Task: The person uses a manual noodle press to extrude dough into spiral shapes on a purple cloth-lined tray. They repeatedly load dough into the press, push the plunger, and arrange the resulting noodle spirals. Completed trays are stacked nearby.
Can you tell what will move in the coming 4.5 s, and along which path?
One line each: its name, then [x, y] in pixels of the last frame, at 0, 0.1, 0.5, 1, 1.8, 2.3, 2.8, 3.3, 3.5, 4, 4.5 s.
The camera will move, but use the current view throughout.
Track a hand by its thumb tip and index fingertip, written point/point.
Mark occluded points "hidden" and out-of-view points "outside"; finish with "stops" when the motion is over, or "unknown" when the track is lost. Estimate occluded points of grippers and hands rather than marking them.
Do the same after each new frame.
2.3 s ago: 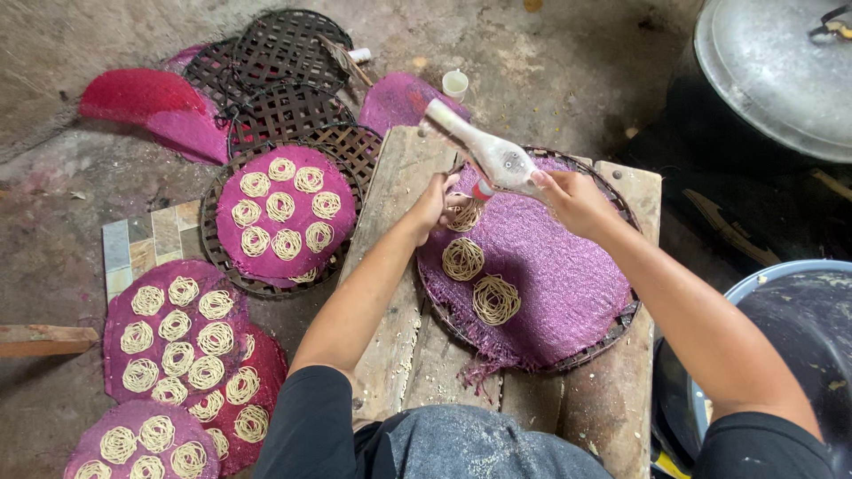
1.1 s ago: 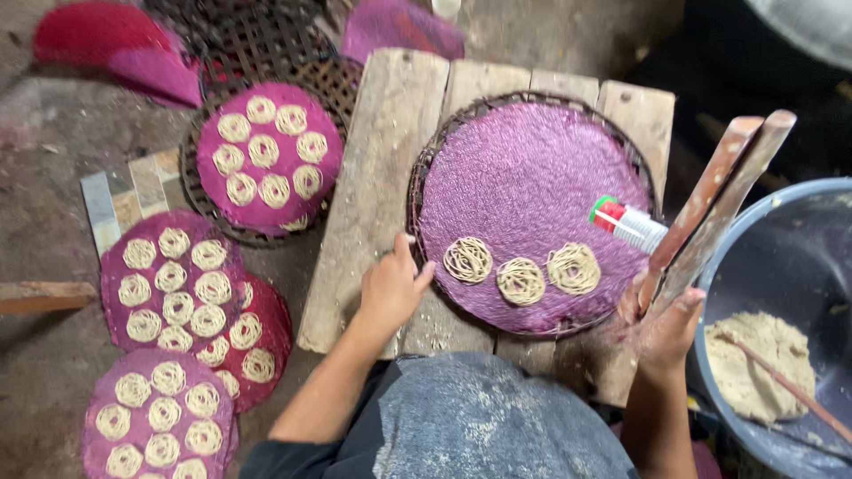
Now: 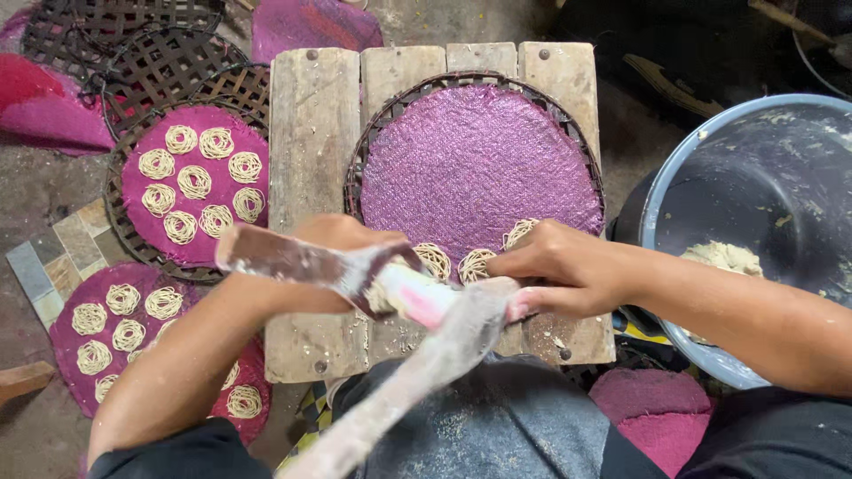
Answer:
wooden noodle press: [413, 299] [404, 252] [418, 199] [377, 212] [345, 230] [276, 304] [393, 260] [501, 216] [513, 211] [602, 215] [729, 263]
wooden dough spatula: [734, 300] [734, 300] [734, 300] [734, 300] [734, 300] [734, 300] [734, 300] [734, 300] [734, 300] [705, 300] [677, 312]
noodle spiral: [430, 261] [430, 261] [430, 261] [403, 256] [428, 287] [498, 297] [479, 313] [526, 254] hidden hidden hidden
left hand: [376, 288]/[400, 262] [354, 261]/[364, 225] [409, 243]/[427, 231] [389, 236]/[375, 220] [357, 260]/[344, 246] [302, 319]/[282, 308] [401, 278]/[370, 239] [506, 238]/[512, 207] [526, 237]/[524, 215] [602, 252]/[605, 234] [722, 277]/[757, 219]
right hand: [514, 315]/[528, 297] [536, 295]/[555, 261] [504, 140]/[506, 107] [417, 281]/[406, 230] [437, 282]/[429, 261] [499, 292]/[498, 260] [491, 284]/[478, 265] [526, 269]/[501, 239] [693, 300]/[683, 269] [722, 326]/[720, 315] [686, 326]/[686, 328]

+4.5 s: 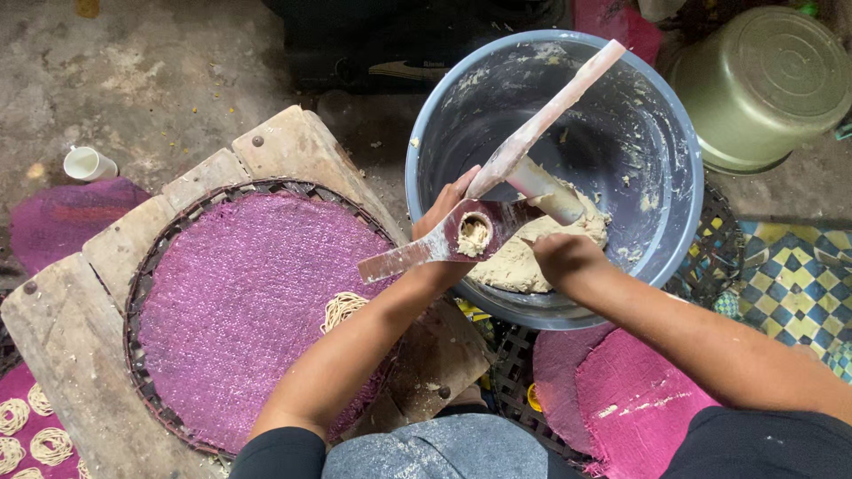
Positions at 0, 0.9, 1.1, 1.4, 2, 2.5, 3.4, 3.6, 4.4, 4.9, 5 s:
wooden noodle press: [490, 213] [456, 166] [480, 187] [473, 153] [450, 150] [458, 127] [460, 169] [489, 182] [353, 214] [168, 320] [144, 335]
wooden dough spatula: [535, 245] [564, 250] [572, 222] [551, 196] [584, 190] [530, 176] [595, 204] [589, 216] [530, 222] stops
left hand: [500, 225]/[476, 168] [463, 194]/[446, 133] [484, 219]/[481, 170] [478, 194]/[463, 157] [453, 191]/[441, 147] [462, 175]/[425, 94] [476, 207]/[460, 141] [496, 228]/[491, 153] [371, 230]/[319, 170] [207, 327]/[159, 307] [185, 343]/[130, 326]
right hand: [547, 252]/[552, 252] [579, 270]/[557, 253] [580, 237]/[561, 237] [548, 211]/[553, 198] [571, 204]/[562, 190] [535, 213]/[524, 188] [595, 224]/[586, 216] [517, 217]/[519, 216] [469, 290]/[428, 263] [206, 367]/[165, 369] [175, 369]/[147, 371]

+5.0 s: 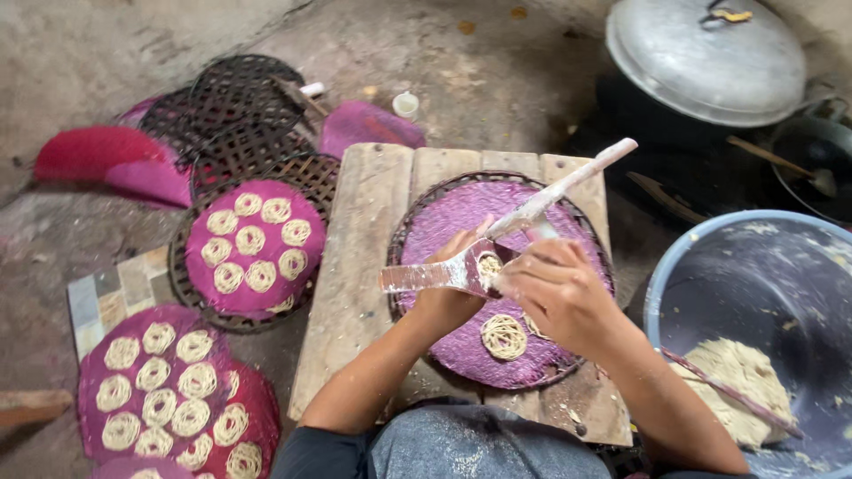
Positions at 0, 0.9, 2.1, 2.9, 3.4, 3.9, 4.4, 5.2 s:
wooden noodle press: [490, 253] [502, 308] [490, 290] [487, 279] [495, 264] [479, 270] [447, 239] [455, 215]
left hand: [501, 275]/[494, 242] [494, 341]/[498, 308] [375, 229]/[392, 237] [380, 225]/[399, 232] [433, 245]/[449, 256] [361, 221]/[413, 207] [330, 186]/[366, 196] [354, 167]/[387, 165]
right hand: [511, 286]/[501, 275] [559, 298]/[581, 261] [547, 305]/[560, 310] [528, 291]/[543, 303] [535, 283]/[535, 277] [543, 276]/[533, 295] [483, 243]/[499, 273] [492, 223]/[500, 224]

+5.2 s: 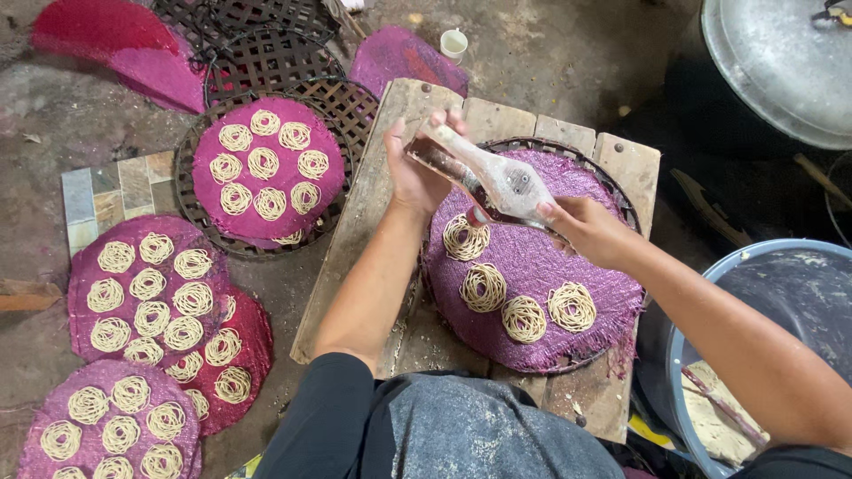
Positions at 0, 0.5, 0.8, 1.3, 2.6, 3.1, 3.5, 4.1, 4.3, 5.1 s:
wooden noodle press: [503, 186] [520, 175] [521, 186] [515, 163] [577, 124] [650, 210] [721, 331] [717, 332] [722, 340] [728, 343]
left hand: [407, 111]/[444, 116] [462, 182]/[469, 168] [431, 107]/[467, 110] [419, 69]/[452, 95] [498, 148]/[509, 113] [500, 176]/[514, 158] [401, 202]/[401, 175] [401, 213]/[396, 180] [402, 216]/[397, 183] [427, 267]/[417, 229]
right hand: [540, 203]/[542, 204] [552, 201]/[553, 190] [565, 200]/[553, 234] [548, 179]/[553, 191] [598, 152]/[587, 157] [671, 270]/[619, 262] [714, 377]/[682, 326] [717, 379]/[657, 341] [720, 387]/[661, 341] [715, 399]/[669, 338]

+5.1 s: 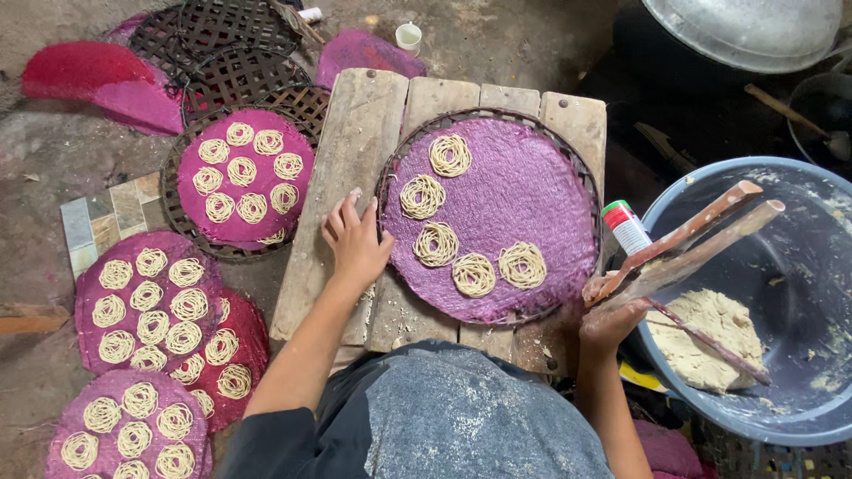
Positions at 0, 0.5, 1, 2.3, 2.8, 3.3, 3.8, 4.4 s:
wooden noodle press: [668, 255] [660, 263] [500, 301] [684, 269] [716, 294] [702, 299] [702, 277] [663, 250]
woven tray lined with purple cloth: [490, 217] [466, 232] [455, 235] stops
wooden dough spatula: [708, 341] [708, 341] [708, 341] [694, 358] [702, 381] [660, 379] [774, 398] [835, 345]
left hand: [389, 233]/[374, 198] [441, 117]/[462, 85] [524, 280]/[527, 265] [664, 300]/[670, 291] [709, 310]/[742, 271] [696, 316]/[724, 275] [680, 299]/[718, 257] [639, 274]/[670, 232]
right hand: [658, 308]/[620, 264] [636, 289]/[606, 282] [545, 345]/[572, 286] [702, 371]/[714, 365] [707, 398]/[709, 415] [661, 395]/[644, 386] [794, 424]/[751, 406] [829, 378]/[825, 355]

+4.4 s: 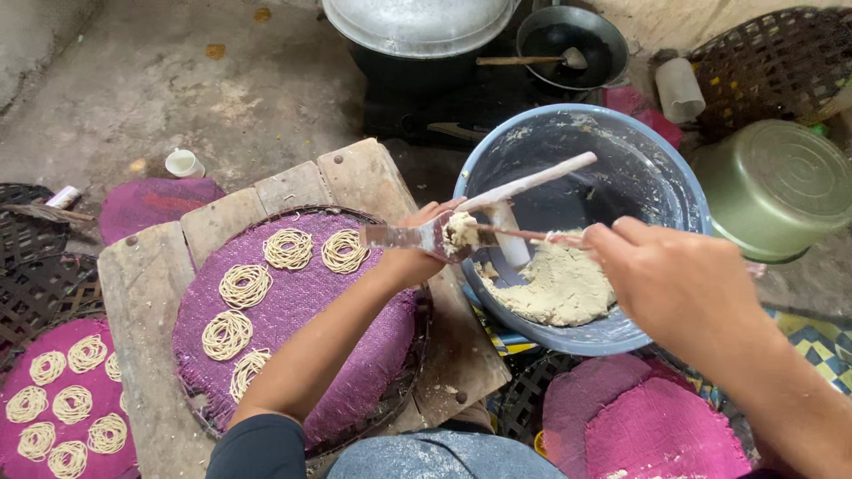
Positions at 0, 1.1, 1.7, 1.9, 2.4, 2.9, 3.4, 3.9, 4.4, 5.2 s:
wooden noodle press: [469, 224] [508, 175] [516, 211] [443, 164] [447, 245] [293, 346] [276, 313] [278, 262] [272, 252] [287, 221]
wooden dough spatula: [586, 243] [557, 217] [571, 242] [613, 237] [580, 252] [554, 264] stops
left hand: [466, 255]/[464, 207] [503, 213]/[486, 140] [515, 230]/[518, 188] [447, 192]/[437, 158] [428, 302]/[445, 278] [312, 359]/[299, 335] [303, 352]/[300, 319] [114, 266]/[143, 229] [121, 248]/[137, 235] [142, 216]/[191, 201]
right hand: [602, 268]/[591, 251] [574, 237]/[568, 209] [548, 242]/[556, 236] [621, 248]/[623, 239] [505, 201]/[475, 140] [312, 349]/[266, 352] [299, 325]/[290, 321] [342, 236]/[366, 276] [315, 236]/[357, 238] [331, 203]/[361, 210]

